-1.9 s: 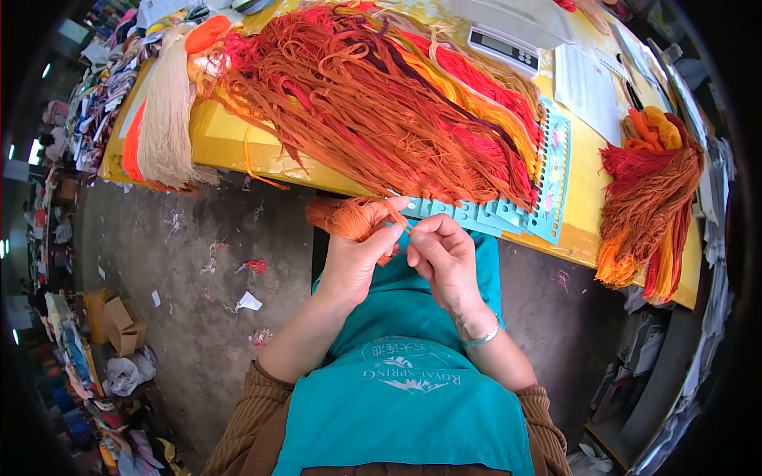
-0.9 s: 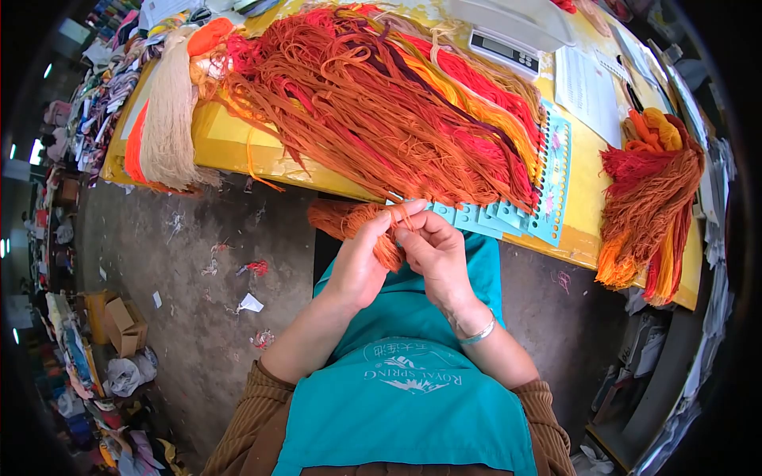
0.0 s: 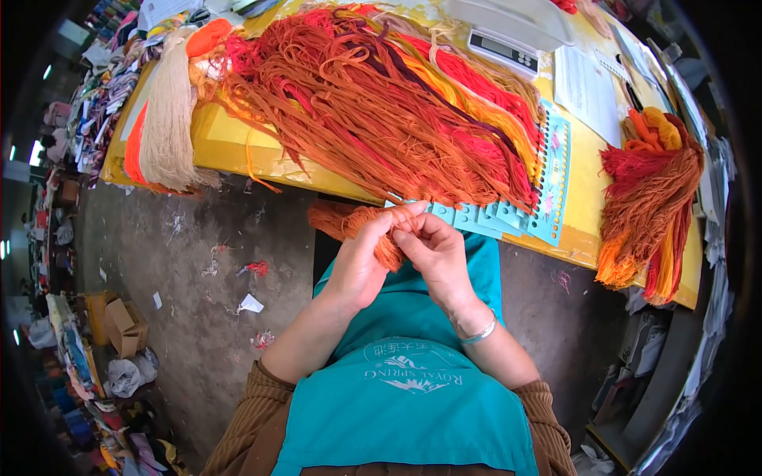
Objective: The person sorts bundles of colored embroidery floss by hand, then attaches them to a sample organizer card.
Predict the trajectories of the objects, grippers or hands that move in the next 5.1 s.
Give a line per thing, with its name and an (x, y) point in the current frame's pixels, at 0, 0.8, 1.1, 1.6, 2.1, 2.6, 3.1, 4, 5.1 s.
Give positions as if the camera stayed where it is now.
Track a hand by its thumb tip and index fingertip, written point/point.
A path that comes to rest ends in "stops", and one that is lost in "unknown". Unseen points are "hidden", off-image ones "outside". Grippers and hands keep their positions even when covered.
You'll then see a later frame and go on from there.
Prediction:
rust-orange floss bundle: (360, 223) (284, 232) (277, 279) (266, 222) (365, 234) (380, 204) (380, 195) (362, 187) (383, 181)
thin bunch of rust-orange strands: hidden (462, 250) (526, 317) (551, 282) (437, 266) (442, 196) (453, 207) (413, 202) (423, 196)
left hand: (380, 214)/(417, 207) (180, 201)/(180, 223) (125, 238)/(129, 244) (298, 232)/(318, 226) (412, 247)/(410, 256) (419, 209)/(423, 211) (418, 204)/(417, 206) (393, 196)/(395, 202) (412, 195)/(432, 198)
right hand: (401, 233)/(401, 231) (578, 258)/(569, 270) (647, 305)/(641, 313) (495, 266)/(497, 248) (419, 271)/(420, 238) (446, 198)/(445, 196) (440, 207)/(442, 206) (433, 208)/(436, 204) (425, 201)/(437, 194)

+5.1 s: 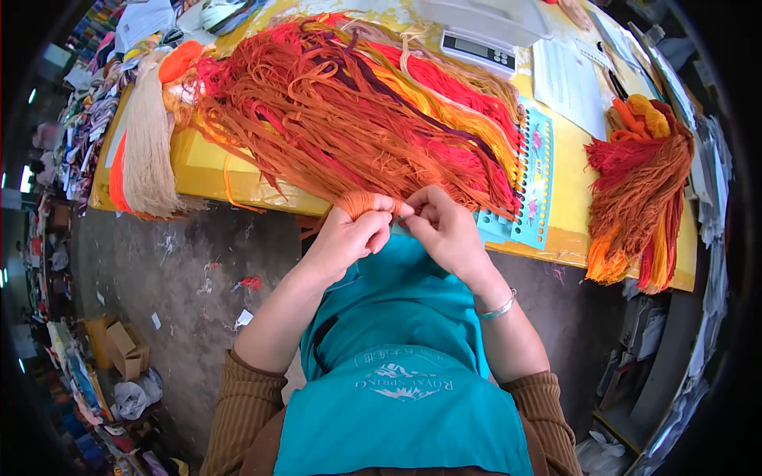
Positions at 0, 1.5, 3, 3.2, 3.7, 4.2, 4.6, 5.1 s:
rust-orange floss bundle: (356, 203) (258, 205) (335, 254) (333, 253) (339, 252) (341, 252) (347, 246) (347, 246)
thin bunch of rust-orange strands: (399, 214) (343, 192) hidden hidden hidden hidden hidden hidden
left hand: (387, 216)/(407, 217) (242, 155)/(265, 143) (349, 243)/(400, 238) (342, 243)/(395, 237) (358, 248)/(402, 236) (359, 251)/(401, 240) (374, 263)/(381, 235) (376, 267)/(381, 234)
right hand: (401, 219)/(414, 210) (411, 224)/(413, 205) (376, 268)/(377, 262) (383, 265)/(386, 266) (375, 269)/(374, 258) (381, 268)/(383, 263) (390, 262)/(392, 263) (393, 260)/(395, 260)

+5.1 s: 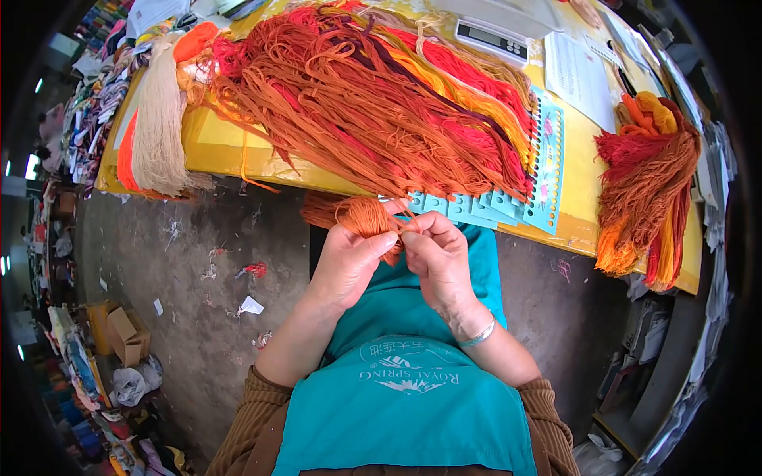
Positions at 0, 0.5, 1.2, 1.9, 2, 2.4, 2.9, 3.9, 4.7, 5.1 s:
rust-orange floss bundle: (361, 217) (361, 216) (361, 217) (303, 212) (270, 224) (260, 276) (250, 239) (355, 215) (387, 196) (358, 183)
thin bunch of rust-orange strands: hidden hidden hidden (404, 235) (426, 243) (527, 307) (565, 272) (435, 205) (456, 201) (416, 195)
left hand: (390, 238)/(396, 207) (390, 239)/(396, 208) (390, 236)/(394, 212) (250, 198)/(245, 222) (177, 191)/(178, 215) (120, 247)/(123, 260) (206, 231)/(226, 206) (408, 209)/(414, 216) (435, 198)/(437, 199) (397, 187)/(401, 195)
right hand: (407, 233)/(409, 232) (405, 234)/(407, 234) (407, 231)/(413, 231) (463, 241)/(451, 251) (515, 246)/(505, 259) (630, 313)/(627, 313) (515, 278)/(516, 282) (448, 212)/(446, 208) (450, 201)/(451, 198) (442, 203)/(448, 197)

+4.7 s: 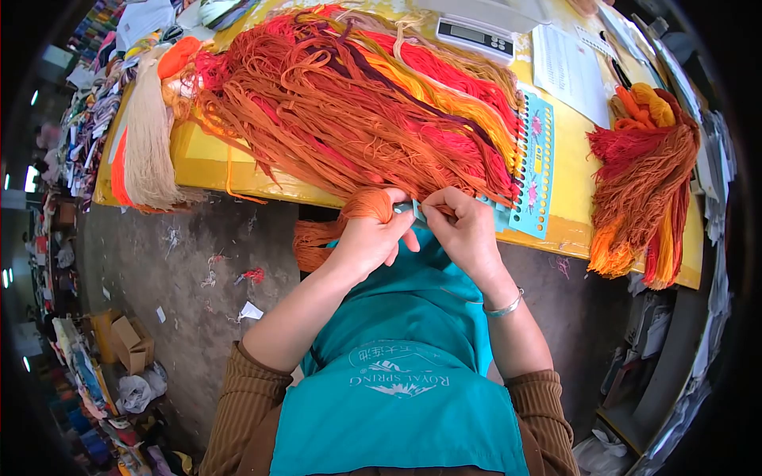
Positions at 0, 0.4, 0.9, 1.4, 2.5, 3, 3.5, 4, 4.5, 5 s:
rust-orange floss bundle: (363, 208) (335, 196) (365, 205) (341, 238) (331, 231) (340, 230) stops
thin bunch of rust-orange strands: (436, 211) (395, 206) (414, 208) (397, 191) hidden hidden hidden hidden hidden hidden
left hand: (412, 209)/(415, 209) (374, 199)/(378, 206) (410, 210)/(414, 230) (374, 179)/(353, 191) (346, 219)/(395, 202) (370, 235)/(378, 208) (372, 235)/(376, 207) (376, 237)/(380, 210) (377, 236)/(381, 210) (384, 244)/(383, 210)
right hand: (429, 211)/(431, 207) (421, 213)/(427, 206) (411, 202)/(428, 204) (417, 202)/(429, 189) (369, 251)/(367, 244) (403, 237)/(401, 236) (400, 240)/(397, 241) (391, 243)/(390, 240) (398, 244)/(399, 246) (400, 245)/(402, 246)

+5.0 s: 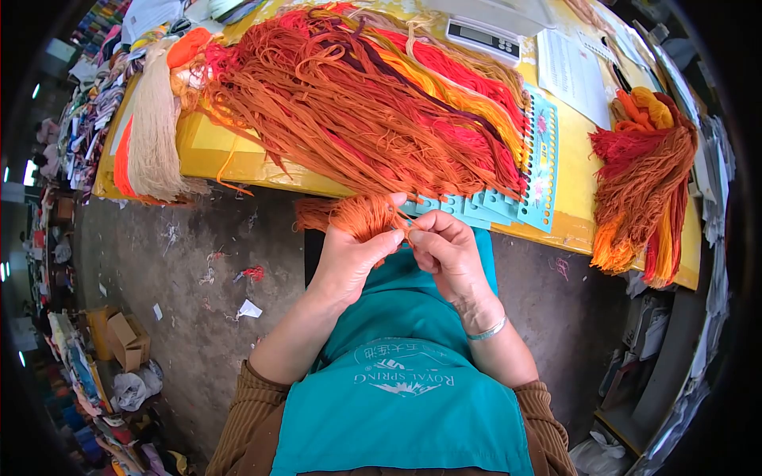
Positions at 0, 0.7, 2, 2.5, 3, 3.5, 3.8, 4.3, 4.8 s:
rust-orange floss bundle: (360, 217) (361, 214) (317, 220) (382, 208) (393, 203) (399, 205) (405, 201) (397, 196) (410, 203)
thin bunch of rust-orange strands: hidden (407, 217) (452, 238) (459, 205) (486, 232) (475, 213) (478, 213) (445, 200) (454, 210)
left hand: (400, 232)/(398, 198) (383, 232)/(399, 198) (367, 231)/(388, 215) (427, 206)/(433, 210) (432, 210)/(438, 205) (438, 213)/(442, 210) (449, 210)/(448, 204) (433, 203)/(439, 209) (444, 212)/(448, 222)
right hand: (415, 233)/(417, 234) (419, 234)/(420, 231) (460, 251)/(462, 220) (464, 214)/(464, 208) (485, 195)/(482, 196) (467, 210)/(468, 206) (465, 210)/(467, 206) (460, 213)/(464, 204) (449, 213)/(461, 201)

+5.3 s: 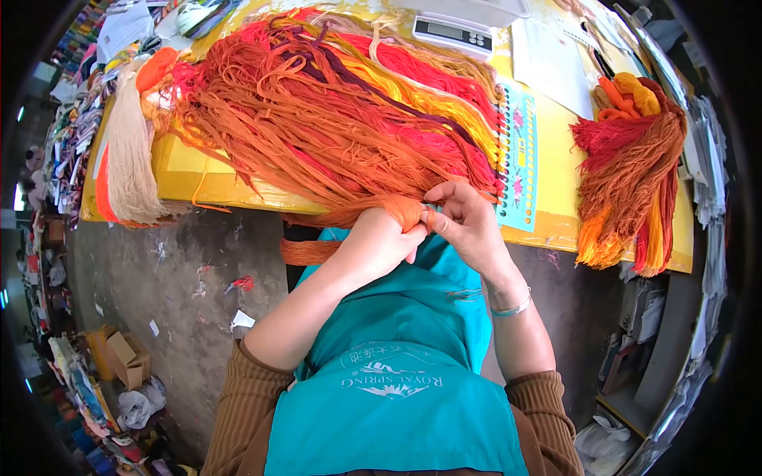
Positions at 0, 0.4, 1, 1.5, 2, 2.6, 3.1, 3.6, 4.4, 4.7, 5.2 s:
rust-orange floss bundle: (395, 212) (323, 242) (208, 173) (330, 238) (327, 237) (320, 232) (324, 232) (326, 231) (326, 232) (335, 233) (345, 238)
thin bunch of rust-orange strands: (426, 214) (382, 200) (326, 191) hidden hidden hidden hidden hidden hidden hidden hidden
left hand: (427, 223)/(424, 236) (326, 173)/(308, 200) (190, 119)/(220, 107) (341, 218)/(394, 205) (361, 236)/(373, 206) (367, 234)/(368, 203) (372, 237)/(369, 201) (377, 239)/(371, 200) (376, 237)/(374, 205) (371, 237)/(385, 223) (348, 213)/(396, 209)
right hand: (426, 213)/(433, 202) (420, 211)/(433, 205) (428, 216)/(430, 205) (370, 252)/(371, 242) (401, 238)/(396, 240) (392, 239)/(390, 236) (393, 238)/(392, 238) (393, 240)/(392, 238) (393, 240)/(394, 241) (410, 228)/(405, 229) (379, 242)/(381, 238)

